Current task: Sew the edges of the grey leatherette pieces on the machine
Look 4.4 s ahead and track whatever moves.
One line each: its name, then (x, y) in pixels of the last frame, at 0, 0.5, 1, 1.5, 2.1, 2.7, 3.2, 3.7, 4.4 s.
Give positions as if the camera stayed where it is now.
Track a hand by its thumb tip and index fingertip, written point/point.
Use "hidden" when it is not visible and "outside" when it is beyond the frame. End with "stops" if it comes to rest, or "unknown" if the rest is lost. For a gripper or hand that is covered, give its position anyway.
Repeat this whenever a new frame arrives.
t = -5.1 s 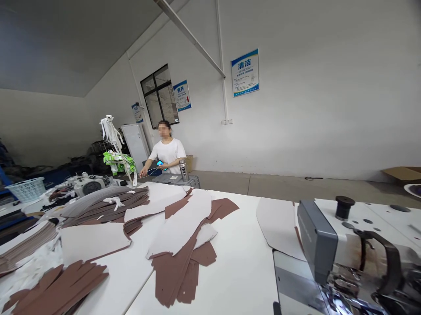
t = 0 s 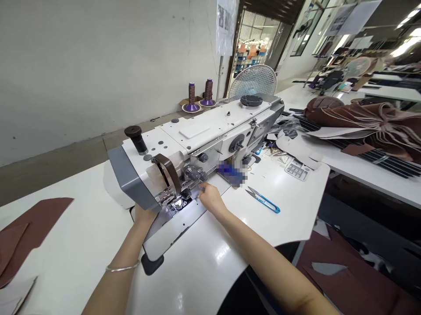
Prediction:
blue thread snips: (264, 200) (264, 200) (260, 207) (194, 234) (173, 212) (173, 213) (191, 223) (221, 212) (221, 212)
metal slide plate: (196, 192) (188, 201) (185, 200) (185, 200) (185, 200) (185, 200) (185, 200) (185, 200) hidden
right hand: (203, 193)/(199, 186) (204, 200)/(196, 195) (273, 217)/(265, 209) (199, 240)/(193, 233) (178, 220)/(179, 218) (175, 220)/(176, 213) (195, 231)/(192, 221) (231, 245)/(224, 233) (261, 161)/(260, 157)

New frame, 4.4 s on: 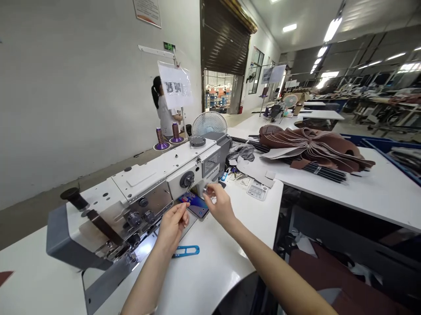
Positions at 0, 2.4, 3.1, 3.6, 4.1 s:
small metal bobbin: (186, 204) hidden hidden hidden (186, 215)

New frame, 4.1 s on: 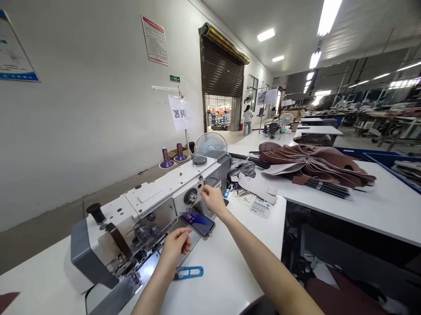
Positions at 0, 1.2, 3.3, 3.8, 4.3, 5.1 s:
small metal bobbin: (191, 231) (192, 199) hidden hidden hidden hidden
left hand: (190, 231)/(190, 231) (194, 207)/(193, 206) unknown

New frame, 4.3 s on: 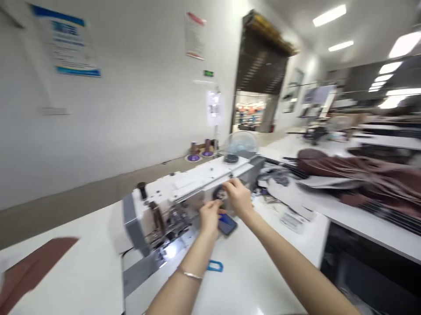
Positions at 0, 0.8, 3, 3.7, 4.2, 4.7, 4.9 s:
left hand: (226, 199)/(226, 203) (223, 203)/(222, 202) (220, 200)/(219, 203) (221, 202)/(220, 201) stops
right hand: (230, 195)/(228, 195) (226, 194)/(228, 196) (221, 197)/(225, 196) (222, 201)/(227, 201) (224, 196)/(226, 197) (224, 188)/(223, 188) (231, 179)/(231, 181)

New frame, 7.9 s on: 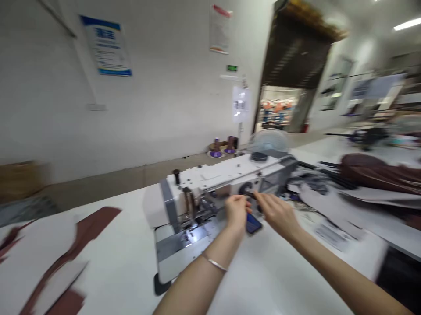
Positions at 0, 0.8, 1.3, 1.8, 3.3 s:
blue thread snips: hidden (251, 261) (225, 255) (173, 256) (168, 272)
grey leatherette piece: (153, 207) (151, 206) (138, 222) (132, 255) (137, 249)
left hand: (246, 197)/(246, 199) (168, 224)/(171, 224) (157, 243)/(159, 231) (158, 271)/(158, 259) (166, 260)/(165, 265)
right hand: (264, 204)/(252, 194) (255, 269)/(250, 250) (228, 258)/(225, 245) (183, 261)/(178, 249) (171, 280)/(172, 281)

